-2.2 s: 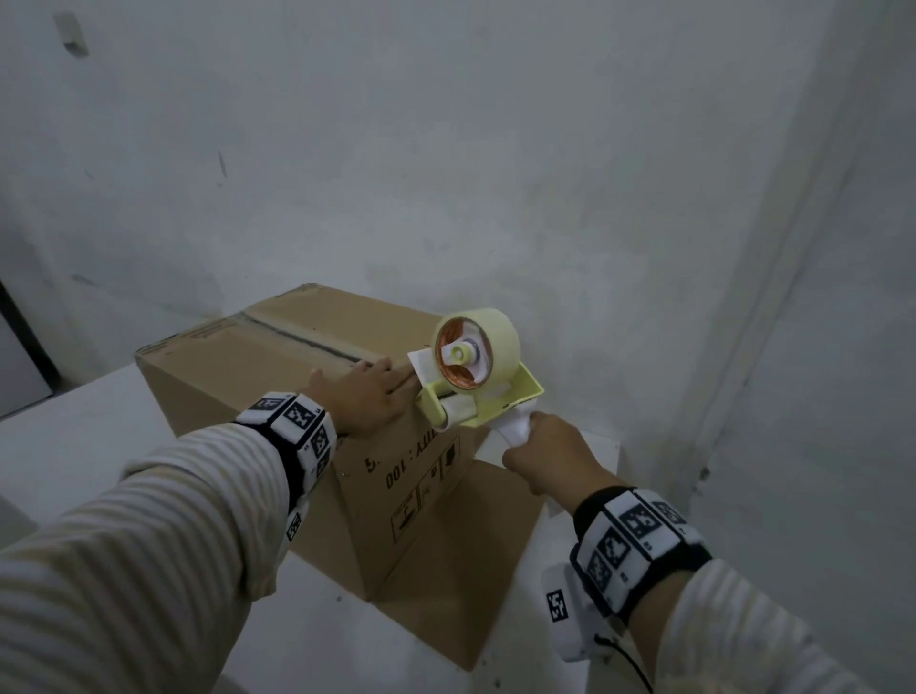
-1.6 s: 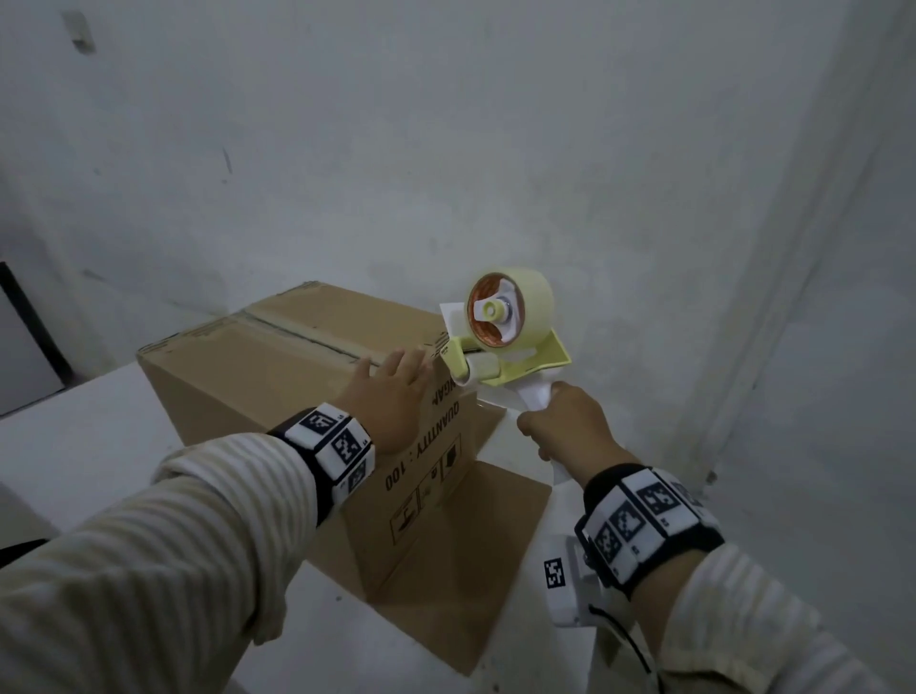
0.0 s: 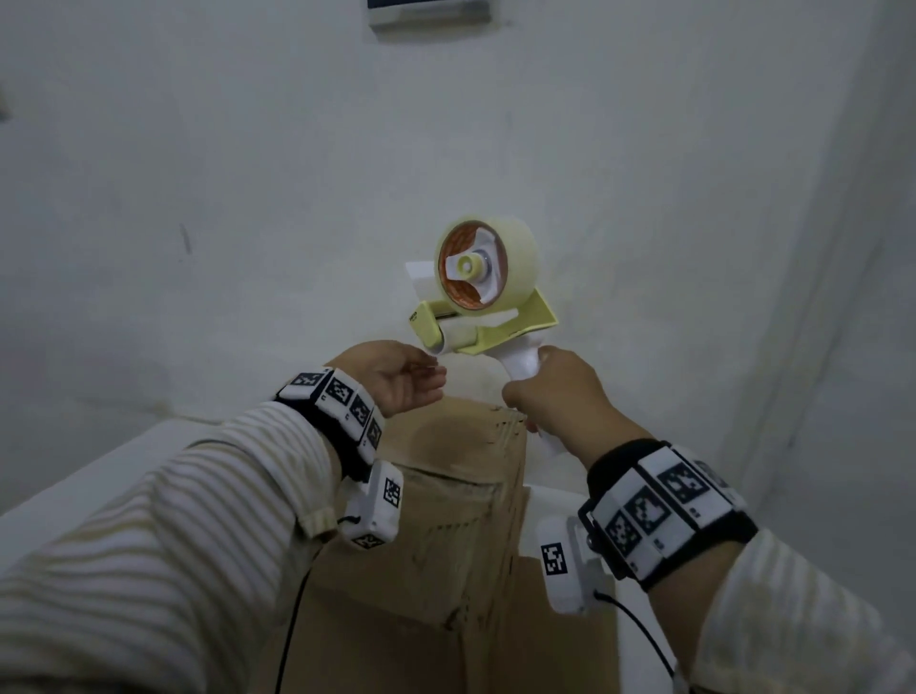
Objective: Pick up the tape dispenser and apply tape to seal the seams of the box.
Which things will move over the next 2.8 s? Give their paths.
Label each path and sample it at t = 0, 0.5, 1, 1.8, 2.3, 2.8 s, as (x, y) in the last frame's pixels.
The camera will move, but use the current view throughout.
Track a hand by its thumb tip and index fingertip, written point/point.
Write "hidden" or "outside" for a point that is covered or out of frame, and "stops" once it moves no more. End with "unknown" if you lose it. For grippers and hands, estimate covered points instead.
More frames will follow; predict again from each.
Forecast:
yellow and white tape dispenser: (484, 298) (490, 321) (508, 360) (508, 375) (499, 373) (488, 372)
left hand: (434, 365)/(440, 374) (457, 363)/(467, 356) (496, 379)/(507, 374) (498, 392)/(497, 390) unknown
right hand: (509, 392)/(523, 385) (501, 412)/(507, 410) (504, 430)/(510, 432) (493, 451)/(513, 434) unknown

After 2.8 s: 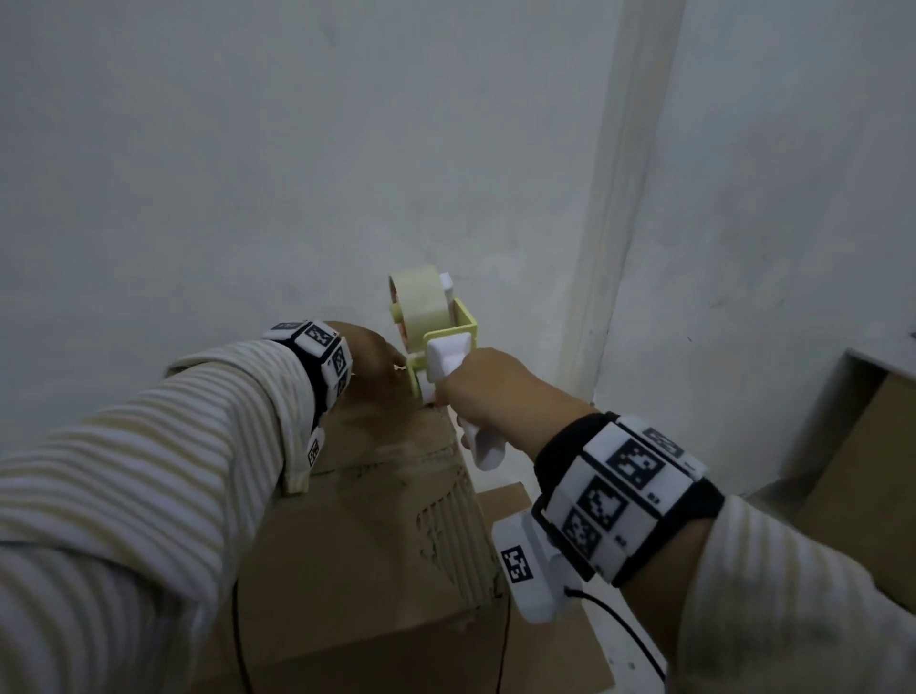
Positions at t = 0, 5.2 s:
yellow and white tape dispenser: (434, 332) (511, 590)
left hand: (398, 379)/(397, 362) (423, 591)/(427, 569)
right hand: (446, 409)/(453, 405) outside

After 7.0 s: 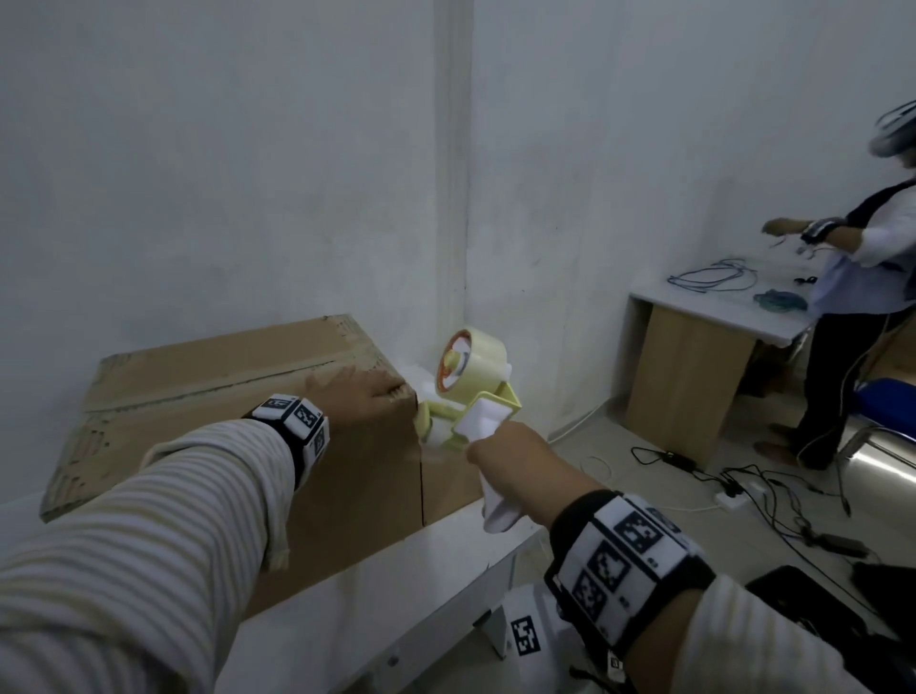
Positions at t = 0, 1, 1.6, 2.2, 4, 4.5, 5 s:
yellow and white tape dispenser: (469, 393) (372, 283) (21, 275) outside outside outside outside
left hand: (398, 400)/(401, 379) (324, 339)/(344, 384) (87, 365)/(81, 371) (72, 346)/(59, 349) (92, 359)/(117, 365) (81, 386)/(107, 371) (64, 407)/(89, 407)
right hand: (475, 450)/(477, 463) (378, 362)/(387, 363) (49, 355)/(63, 355) (29, 364)/(28, 371) (34, 422)/outside (26, 428)/outside outside/(6, 505)

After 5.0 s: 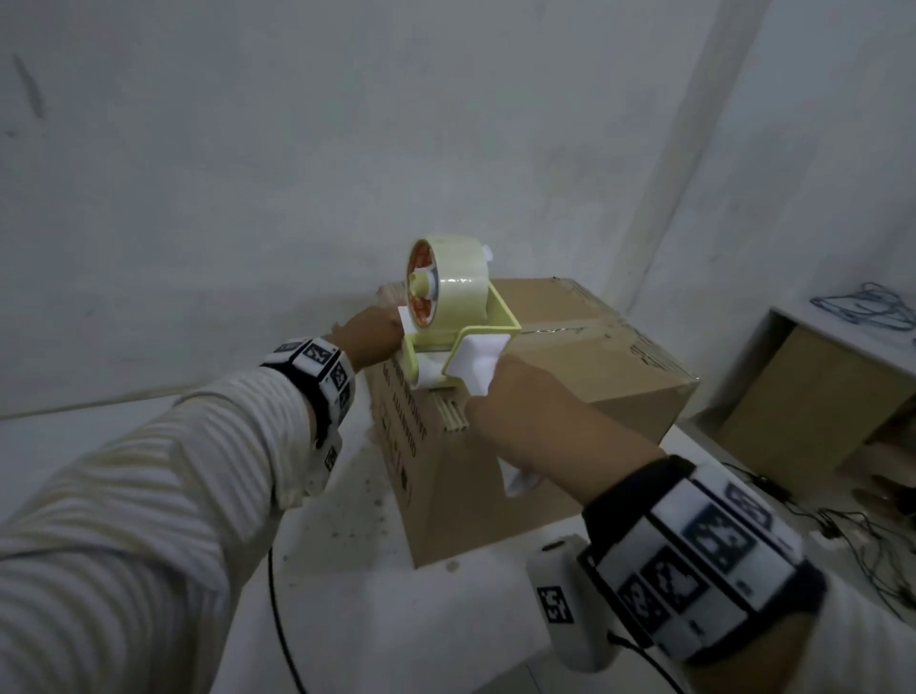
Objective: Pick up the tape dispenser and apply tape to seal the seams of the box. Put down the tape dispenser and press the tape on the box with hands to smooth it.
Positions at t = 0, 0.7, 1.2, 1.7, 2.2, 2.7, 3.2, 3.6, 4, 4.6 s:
yellow and white tape dispenser: (455, 315) (472, 373) (486, 388) (513, 430) (407, 451) (202, 472) (185, 439) stops
left hand: (409, 325)/(409, 327) (412, 355)/(405, 358) (424, 395)/(427, 378) (408, 423)/(424, 384) (371, 451)/(371, 467) (162, 529)/(150, 513) (123, 514)/(107, 492) (128, 514)/(104, 490) (193, 470)/(178, 454) (405, 368)/(401, 344)
right hand: (481, 423)/(479, 417) (505, 486)/(518, 468) (521, 514)/(520, 483) (534, 561)/(538, 527) (462, 598)/(483, 550) (220, 529)/(245, 492) (195, 484)/(213, 450) (192, 495)/(213, 457) (219, 454)/(226, 429) (447, 401)/(436, 389)

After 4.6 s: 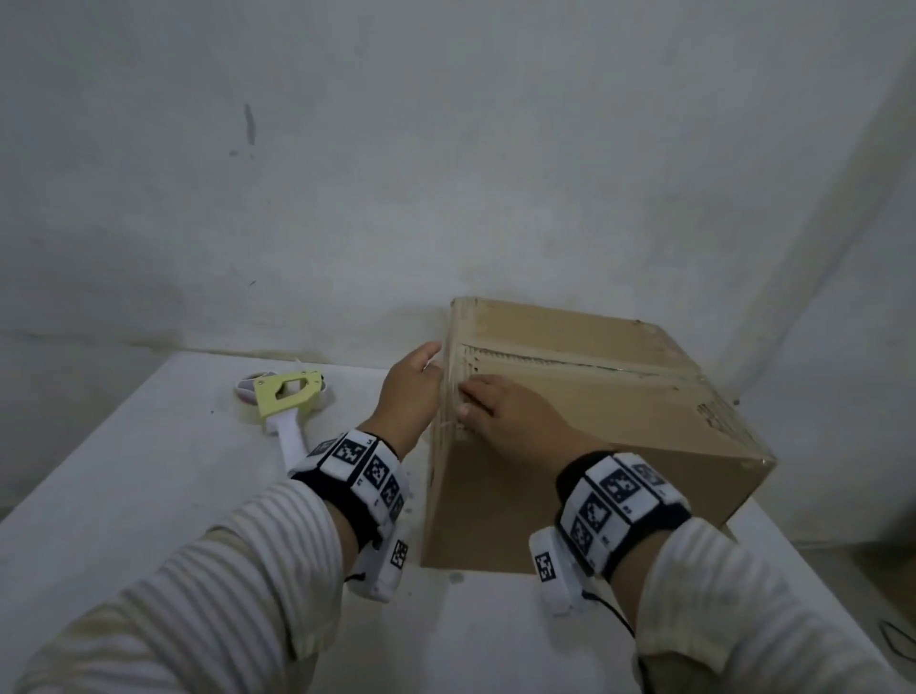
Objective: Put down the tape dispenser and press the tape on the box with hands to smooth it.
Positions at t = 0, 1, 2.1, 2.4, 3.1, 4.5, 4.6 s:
left hand: (435, 363)/(442, 343) (460, 387)/(460, 369) (469, 311)/(463, 312) (465, 303)/(447, 295) (497, 369)/(475, 367) unknown
right hand: (460, 399)/(461, 390) (448, 424)/(456, 396) (485, 357)/(492, 350) (485, 364)/(484, 345) (617, 398)/(623, 381) (729, 420)/(707, 396) (725, 417)/(709, 415)

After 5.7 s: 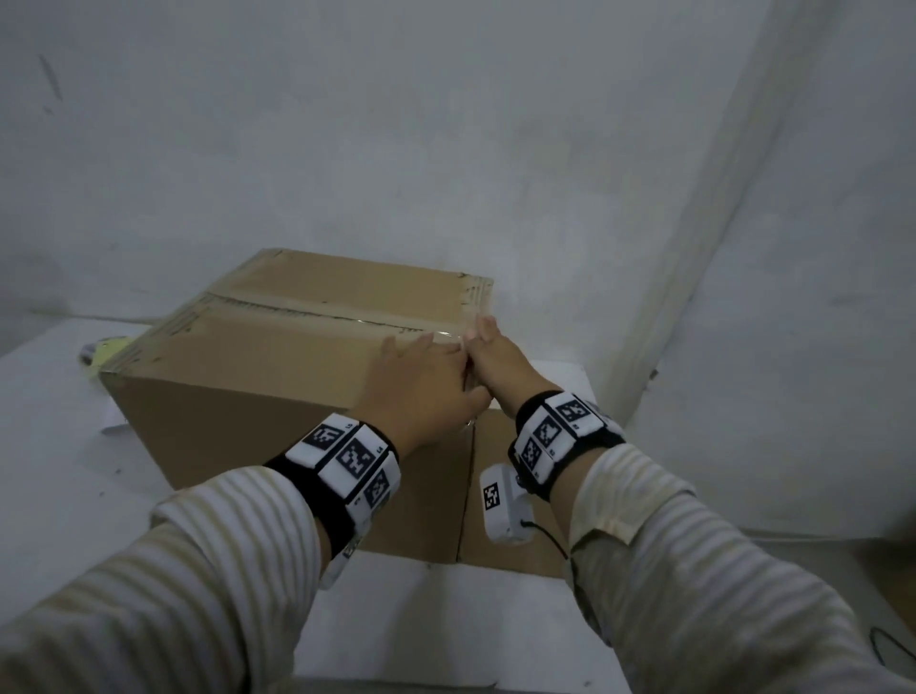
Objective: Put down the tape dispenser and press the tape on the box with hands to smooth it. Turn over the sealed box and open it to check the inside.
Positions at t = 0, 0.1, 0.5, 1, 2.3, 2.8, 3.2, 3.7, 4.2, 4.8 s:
brown cardboard box: (315, 386) (315, 386) (315, 386) (339, 403) (350, 351) (353, 355) (363, 363) (366, 354) (363, 354) (379, 356)
left hand: (490, 385)/(479, 357) (495, 389)/(480, 382) (386, 416)/(414, 370) (164, 356)/(146, 317) (181, 295)/(145, 244) (165, 329)/(154, 309) (195, 361)/(161, 328) (199, 353)/(144, 321) (59, 348)/(86, 344) (183, 306)/(192, 284)
right hand: (465, 327)/(467, 313) (472, 337)/(467, 328) (420, 382)/(441, 361) (416, 381)/(466, 369) (418, 332)/(466, 290) (406, 357)/(447, 336) (307, 363)/(336, 331) (288, 380)/(303, 324) (310, 372)/(319, 319) (327, 393)/(327, 330)

